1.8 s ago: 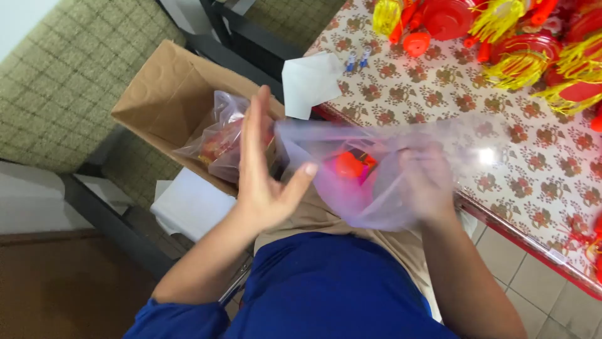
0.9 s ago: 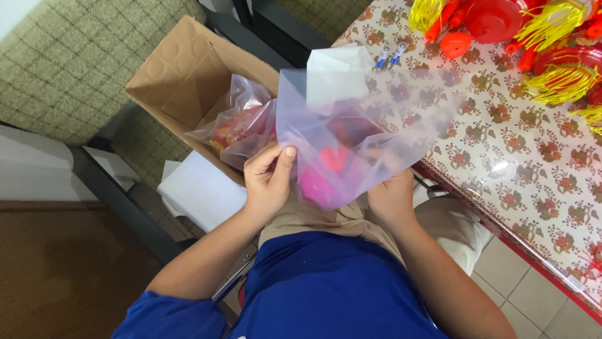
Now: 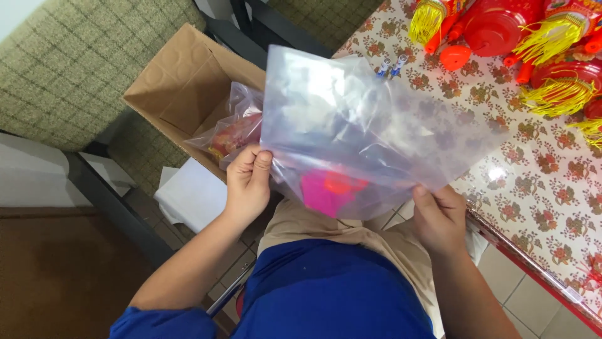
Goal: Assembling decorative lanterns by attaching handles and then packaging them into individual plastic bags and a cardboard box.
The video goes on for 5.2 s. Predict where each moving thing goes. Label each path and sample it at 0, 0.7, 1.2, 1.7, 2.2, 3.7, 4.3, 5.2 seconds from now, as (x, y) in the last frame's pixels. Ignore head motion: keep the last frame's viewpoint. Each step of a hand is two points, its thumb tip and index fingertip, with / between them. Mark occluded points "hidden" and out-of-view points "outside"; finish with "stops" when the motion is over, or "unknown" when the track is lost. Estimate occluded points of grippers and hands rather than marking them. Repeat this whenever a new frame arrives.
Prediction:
clear plastic bag with pink-topped lantern: (353, 141) (354, 162) (339, 179) (332, 198) (170, 85) (222, 104) (208, 93) (208, 93)
white paper sheet: (337, 86) (337, 86) (337, 86) (337, 86) (337, 86) (337, 86) (337, 86) (349, 90)
left hand: (263, 151)/(274, 159) (273, 153)/(280, 124) (285, 203)/(289, 171) (245, 182)/(273, 171) (100, 67)/(106, 90) (221, 86)/(222, 99) (325, 70)/(332, 33) (336, 78)/(333, 74)
right hand: (420, 186)/(410, 177) (429, 178)/(406, 178) (384, 228)/(400, 175) (415, 166)/(397, 174) (264, 123)/(268, 97) (321, 119)/(299, 117) (466, 184)/(476, 152) (482, 186)/(493, 159)

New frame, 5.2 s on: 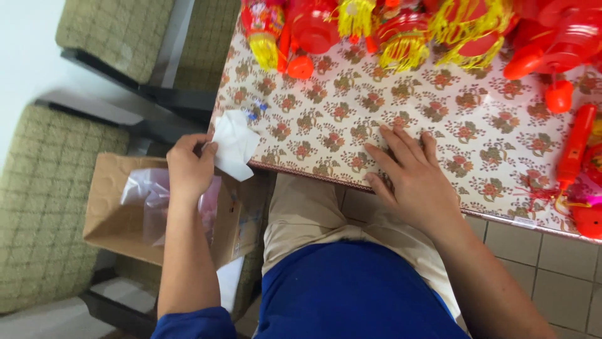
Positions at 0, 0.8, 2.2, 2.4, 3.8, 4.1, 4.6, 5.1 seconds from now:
white paper sheet: (234, 143) (232, 116) (224, 117) stops
red cylindrical lantern with yellow tassel: hidden hidden hidden hidden (341, 116) (338, 111) (325, 87) (325, 87)
red lantern handle tube: hidden hidden hidden hidden (477, 175) (507, 160) (474, 176) (438, 177)
red handle cap: hidden hidden hidden hidden (442, 169) (464, 146) (439, 158) (411, 172)
left hand: (212, 144)/(211, 139) (213, 126)/(212, 120) (168, 121)/(159, 104) (173, 121)/(159, 96) (308, 131)/(280, 105) (320, 142)/(265, 104) (441, 193)/(453, 163) (421, 182)/(414, 158)
right hand: (368, 176)/(367, 146) (382, 172)/(378, 149) unknown

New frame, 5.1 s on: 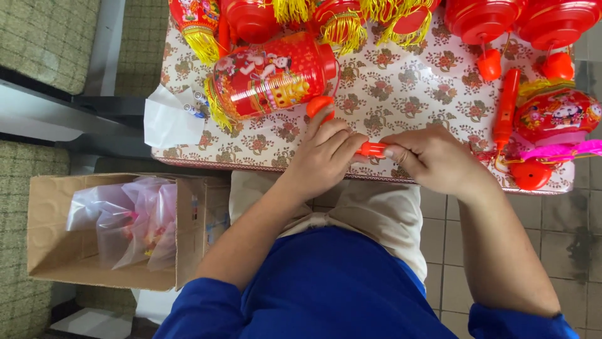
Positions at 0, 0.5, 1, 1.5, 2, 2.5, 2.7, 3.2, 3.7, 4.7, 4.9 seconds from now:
red lantern handle tube: (390, 151) (394, 142) (389, 139) (392, 135) (385, 131) (401, 123) (402, 119) (323, 157) (295, 142) (294, 136) (289, 142)
red handle cap: (362, 149) (358, 140) (353, 137) (352, 135) (350, 132) (353, 129) (352, 136) (349, 139) stops
blue and white battery: (197, 113) (197, 113) (197, 113) (197, 113) (197, 113) (197, 113) (197, 113) (187, 107) (253, 143) hidden hidden
blue and white battery: (207, 102) (207, 102) (207, 102) (207, 102) (207, 102) (207, 102) (207, 102) (207, 102) (207, 102) (197, 102) (228, 137)
left hand: (375, 159)/(366, 135) (371, 149)/(362, 130) (358, 138)/(356, 127) (356, 138)/(355, 124) (345, 132)/(354, 123) (363, 139)/(358, 120) (351, 152)/(346, 127) (191, 110)/(173, 91) (249, 150)/(244, 127) (191, 103)/(195, 87) (219, 136)/(211, 119)
right hand: (382, 148)/(387, 156) (385, 146)/(388, 131) (390, 138)/(385, 128) (382, 150)/(390, 124) (381, 142)/(380, 117) (393, 123)/(395, 112) (397, 122)/(396, 110) (320, 162)/(312, 147) (289, 152)/(281, 136) (292, 145)/(282, 131) (286, 153)/(277, 137)

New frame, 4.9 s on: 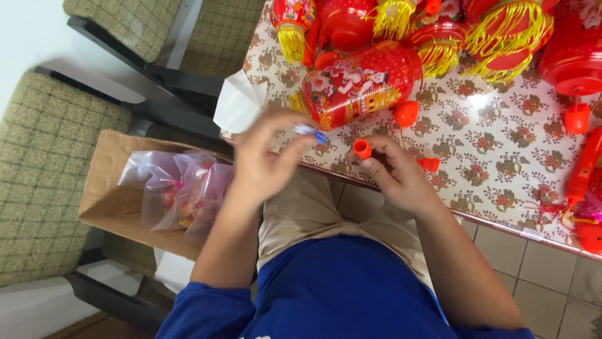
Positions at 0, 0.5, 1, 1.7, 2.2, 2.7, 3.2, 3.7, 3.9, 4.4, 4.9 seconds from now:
red lantern handle tube: (365, 151) (365, 151) (443, 156) (468, 153) (468, 158) (462, 160) stops
red handle cap: (429, 164) (429, 164) (436, 155) (445, 142) (444, 146) (441, 151) (435, 149) (431, 146) stops
blue and white battery: (312, 134) (360, 139) (450, 146) (454, 144) hidden hidden hidden hidden hidden hidden hidden
left hand: (312, 132)/(311, 115) (362, 143)/(372, 125) (403, 156)/(418, 140) (438, 151)/(452, 131) (441, 150)/(451, 139) (434, 155)/(442, 144) (427, 150)/(433, 142) (425, 146)/(428, 142) (423, 145)/(427, 141) (428, 151)/(429, 142) (425, 154)/(420, 148)
right hand: (359, 160)/(353, 143) (358, 163)/(353, 146) (441, 163)/(433, 145) (470, 161)/(463, 145) (456, 162)/(456, 146) (455, 161)/(455, 148) (451, 163)/(457, 151) (447, 159)/(456, 149) (446, 161)/(456, 147) (446, 162)/(457, 150) (446, 161)/(459, 145)

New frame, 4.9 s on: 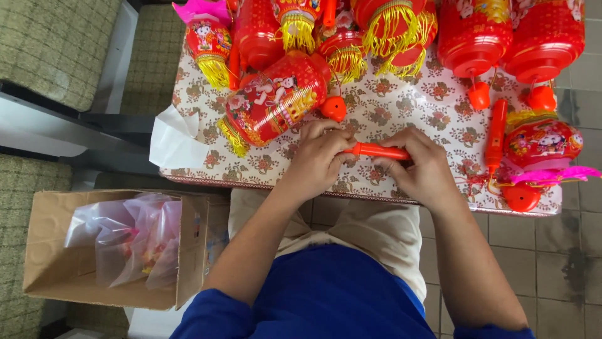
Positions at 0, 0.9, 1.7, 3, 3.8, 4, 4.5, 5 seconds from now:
red cylindrical lantern with yellow tassel: (276, 99) (276, 99) (276, 99) (283, 102) (248, 142) (244, 144) (244, 149) (243, 150)
red lantern handle tube: (386, 152) (382, 153) (380, 155) (408, 151) (417, 156) stops
red handle cap: (354, 148) (353, 149) (357, 151) (377, 144) (397, 148) stops
left hand: (355, 154)/(349, 150) (356, 155)/(351, 150) (350, 150)/(353, 158) (290, 148)/(260, 88) (249, 174)/(203, 154) (243, 174)/(202, 160) (243, 169)/(199, 165) (245, 173)/(197, 166)
right hand: (373, 158)/(379, 141) (368, 159)/(375, 142) (367, 159)/(370, 147) (393, 152)/(392, 144) (410, 155)/(407, 155) stops

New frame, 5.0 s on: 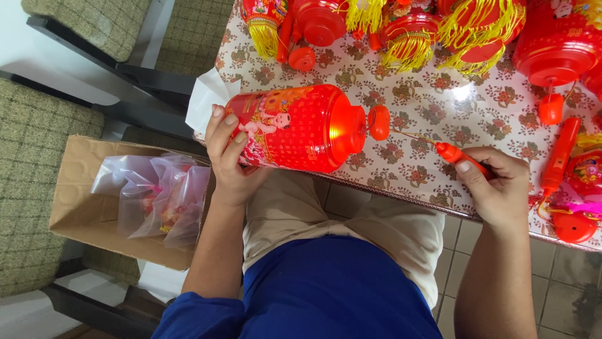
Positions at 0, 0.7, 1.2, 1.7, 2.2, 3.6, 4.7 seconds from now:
red cylindrical lantern with yellow tassel: (290, 127) (290, 127) (291, 127) (297, 113) (310, 98) (313, 82) (313, 82)
red lantern handle tube: (468, 162) (468, 162) (467, 162) (467, 160) (470, 158) (452, 160) (440, 160)
red handle cap: (444, 150) (444, 150) (443, 149) (443, 145) (444, 142) (420, 150) (417, 152)
left hand: (285, 151)/(242, 137) (285, 151)/(242, 137) (285, 150)/(244, 137) (293, 141)/(261, 113) (298, 128)/(283, 87) (424, 161)/(435, 141) (414, 148)/(427, 146)
right hand: (459, 160)/(457, 159) (459, 160)/(458, 160) (458, 161)/(457, 158) (459, 158)/(456, 159) (459, 156)/(456, 155) (455, 159)/(446, 152) (439, 166)/(432, 165)

